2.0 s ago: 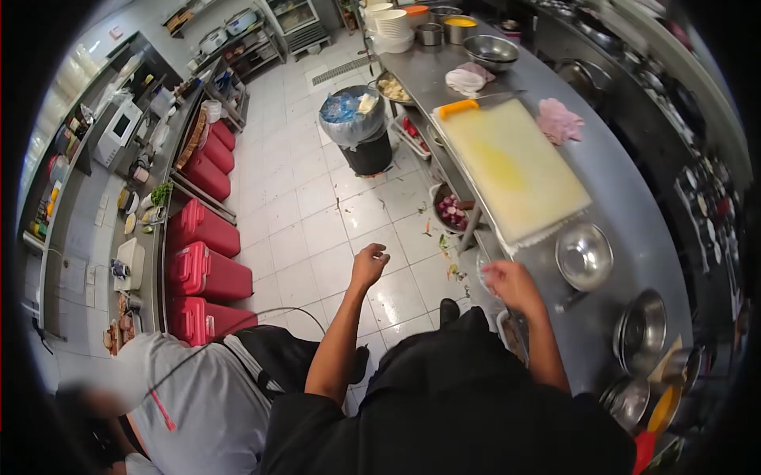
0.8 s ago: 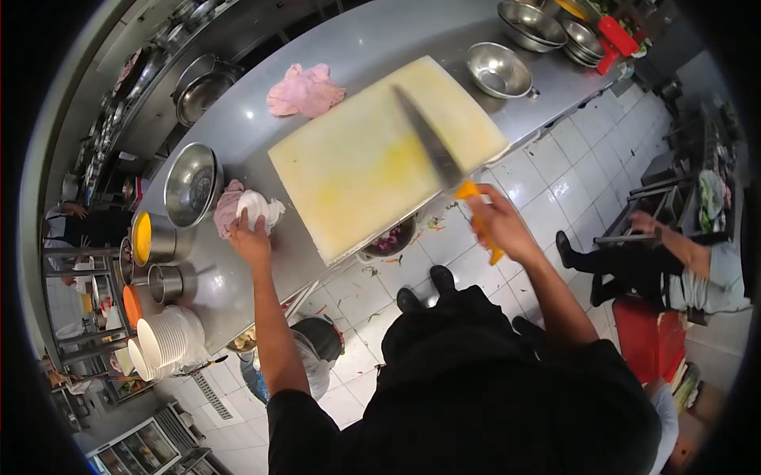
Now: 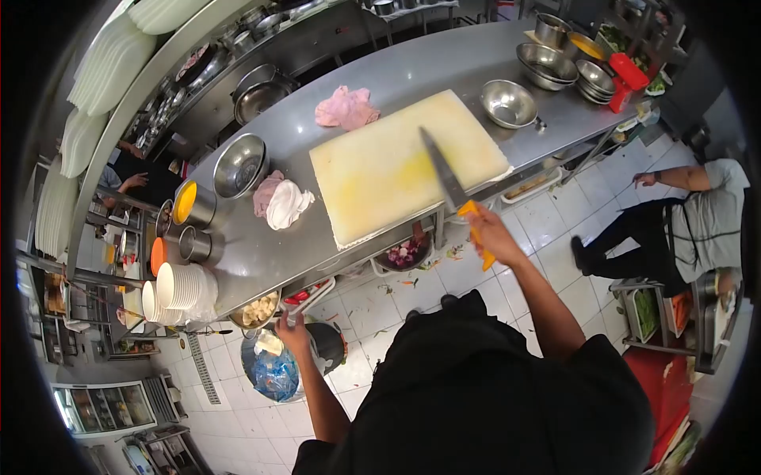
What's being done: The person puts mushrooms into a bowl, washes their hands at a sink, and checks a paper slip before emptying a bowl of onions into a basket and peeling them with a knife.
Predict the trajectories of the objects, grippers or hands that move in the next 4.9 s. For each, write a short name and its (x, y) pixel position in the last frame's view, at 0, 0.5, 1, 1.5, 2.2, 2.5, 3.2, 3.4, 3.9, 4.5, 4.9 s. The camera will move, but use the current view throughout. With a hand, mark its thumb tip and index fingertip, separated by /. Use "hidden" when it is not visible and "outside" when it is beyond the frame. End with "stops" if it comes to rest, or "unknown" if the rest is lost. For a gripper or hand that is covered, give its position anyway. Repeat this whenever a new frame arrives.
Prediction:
large knife with orange handle: (457, 196) (439, 209) (437, 217) (437, 207) (458, 197) (407, 221) (315, 301) (279, 364) (281, 362) (366, 303) (423, 175)
left hand: (300, 315)/(286, 311) (326, 350)/(316, 349) (326, 352)/(319, 350) (326, 341)/(320, 338) (328, 353)/(322, 350) (333, 347)/(326, 344) (341, 402)/(332, 401) (339, 418)/(335, 418) (344, 435)/(342, 435) (270, 220)/(260, 211) (271, 202)/(271, 202)
right hand: (469, 217)/(466, 205) (451, 228)/(453, 208) (451, 235)/(451, 216) (448, 224)/(451, 206) (470, 216)/(475, 198) (426, 238)/(427, 215) (359, 298)/(352, 278) (319, 350)/(312, 339) (320, 353)/(305, 351) (427, 327)/(413, 309) (449, 233)/(447, 208)

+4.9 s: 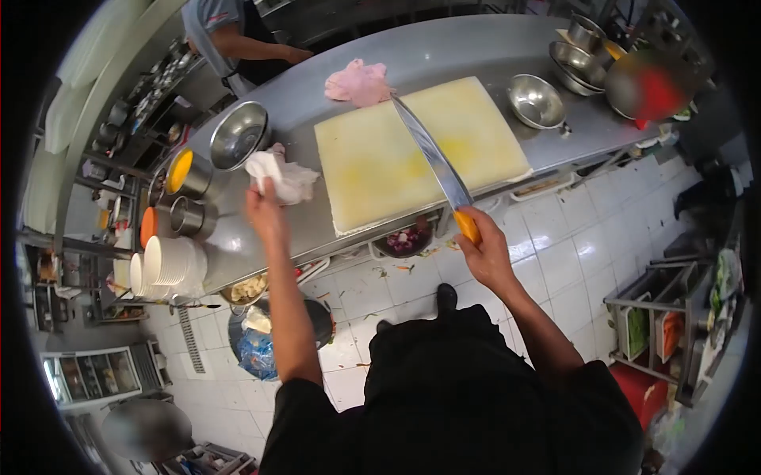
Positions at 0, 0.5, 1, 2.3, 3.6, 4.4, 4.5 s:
large knife with orange handle: (445, 173) (428, 219) (537, 234) (502, 200) hidden (520, 260) (507, 237)
white cloth: (283, 177) (384, 167) (444, 138) (317, 153) hidden (415, 164) (390, 180)
left hand: (267, 180)/(268, 180) (377, 151)/(367, 158) (460, 141)/(455, 129) (326, 158)/(330, 146) unknown
right hand: (461, 237)/(463, 210) (482, 260)/(472, 232) (552, 284)/(558, 257) (524, 289)/(536, 261) unknown

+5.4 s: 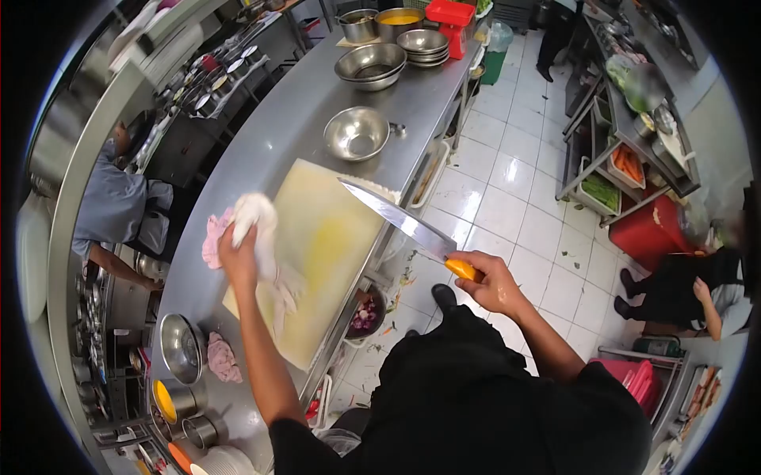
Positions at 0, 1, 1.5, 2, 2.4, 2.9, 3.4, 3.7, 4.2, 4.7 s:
large knife with orange handle: (416, 229) (347, 232) (336, 234) (321, 236) stops
white cloth: (257, 232) (278, 335) (272, 359) (266, 384) (262, 403) stops
printed paper slip: hidden hidden hidden hidden hidden (167, 50) (167, 50) (167, 50) (182, 58) (187, 53)
left hand: (252, 231)/(240, 224) (298, 341)/(283, 336) unknown
right hand: (461, 284)/(451, 259) (411, 230)/(390, 215) unknown

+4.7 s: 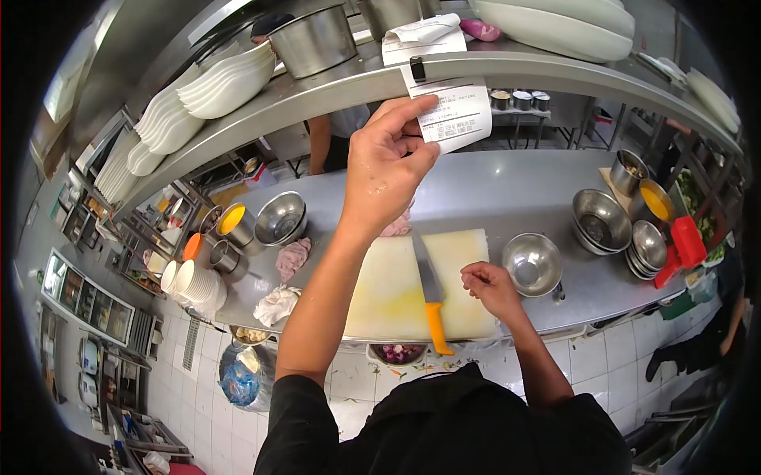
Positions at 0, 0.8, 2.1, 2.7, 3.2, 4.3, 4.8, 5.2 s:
printed paper slip: (454, 113) outside hidden hidden hidden hidden hidden hidden
left hand: (436, 149)/(436, 103) outside (72, 238)/(77, 223) (78, 358)/(77, 340) (117, 392)/(115, 375) (411, 392)/(409, 386) (380, 390)/(377, 391) (386, 365)/(379, 371)
right hand: (465, 279)/(463, 274) (468, 296)/(466, 293) (394, 312)/(394, 312) (298, 364)/(300, 362) (368, 403)/(365, 399) (483, 404)/(486, 402) (428, 412)/(431, 409) (441, 404)/(445, 402)

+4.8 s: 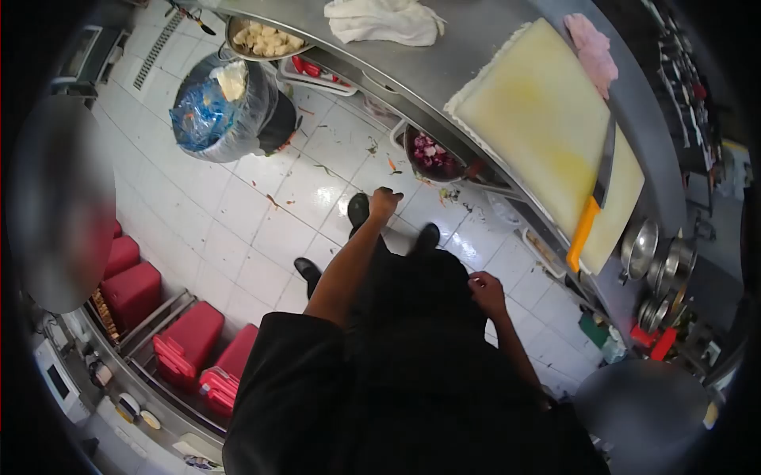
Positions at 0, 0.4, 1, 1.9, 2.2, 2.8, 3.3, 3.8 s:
large perforated steel colander: (433, 154) (433, 154) (407, 172) (324, 233) (282, 191) (618, 96) (652, 123) (639, 106)
small steel bowl: (640, 248) (640, 248) (640, 248) (650, 214) (575, 169) (576, 155) stops
bunch of peeled red onions: (430, 151) (430, 151) (402, 169) (322, 225) (290, 159) (598, 93) (623, 128) (605, 128)
left hand: (402, 201)/(393, 196) (418, 168)/(401, 168) (414, 154)/(414, 160) (284, 284)/(284, 287) (245, 282)/(242, 272) (549, 150)/(552, 131) (625, 206)/(605, 127) (623, 221)/(636, 146)
right hand: (470, 281)/(470, 277) (479, 276)/(479, 273) (637, 302)/(629, 307) (655, 257)/(661, 237) (603, 209)/(605, 182) (642, 179)/(633, 154) (646, 192)/(656, 181) (657, 192)/(660, 181)

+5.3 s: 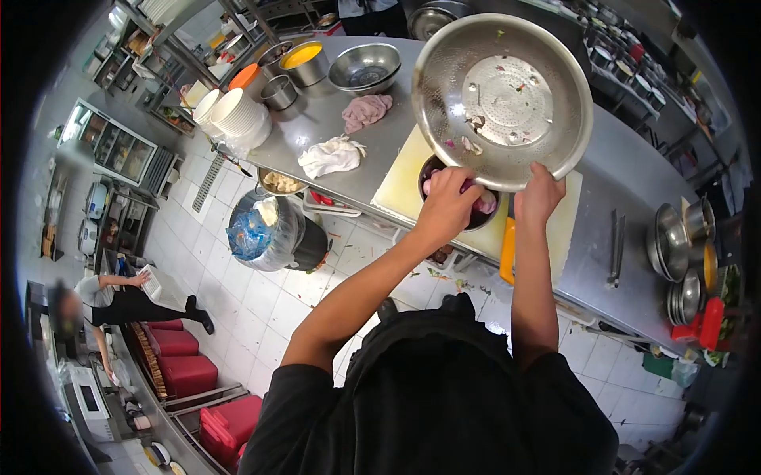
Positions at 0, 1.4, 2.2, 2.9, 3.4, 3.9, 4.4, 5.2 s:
large knife with orange handle: (509, 232) (509, 232) (509, 232) (509, 232) (512, 206) (573, 243) (621, 384) (478, 356)
large perforated steel colander: (502, 102) (216, 215) (302, 119) (299, 117) (299, 117) (299, 117) (299, 117) hidden
small steel bowl: (459, 192) (459, 192) (459, 192) (459, 192) (459, 192) (501, 204) (607, 264) (595, 261)
bunch of peeled red onions: (473, 199) (473, 199) (473, 199) (473, 199) (473, 199) (497, 203) (607, 264) (596, 261)
left hand: (476, 204)/(480, 189) (262, 316)/(262, 315) (284, 248)/(285, 243) (315, 274)/(317, 271) (382, 227)/(384, 224) (468, 212)/(462, 205) (591, 264)/(581, 255) (422, 291)/(420, 297)
right hand: (536, 160)/(547, 148) (220, 223)/(205, 204) (293, 139)/(299, 138) (353, 306)/(360, 301) (504, 255)/(526, 241) (565, 291)/(586, 277) (586, 405)/(604, 404) (467, 383)/(473, 383)

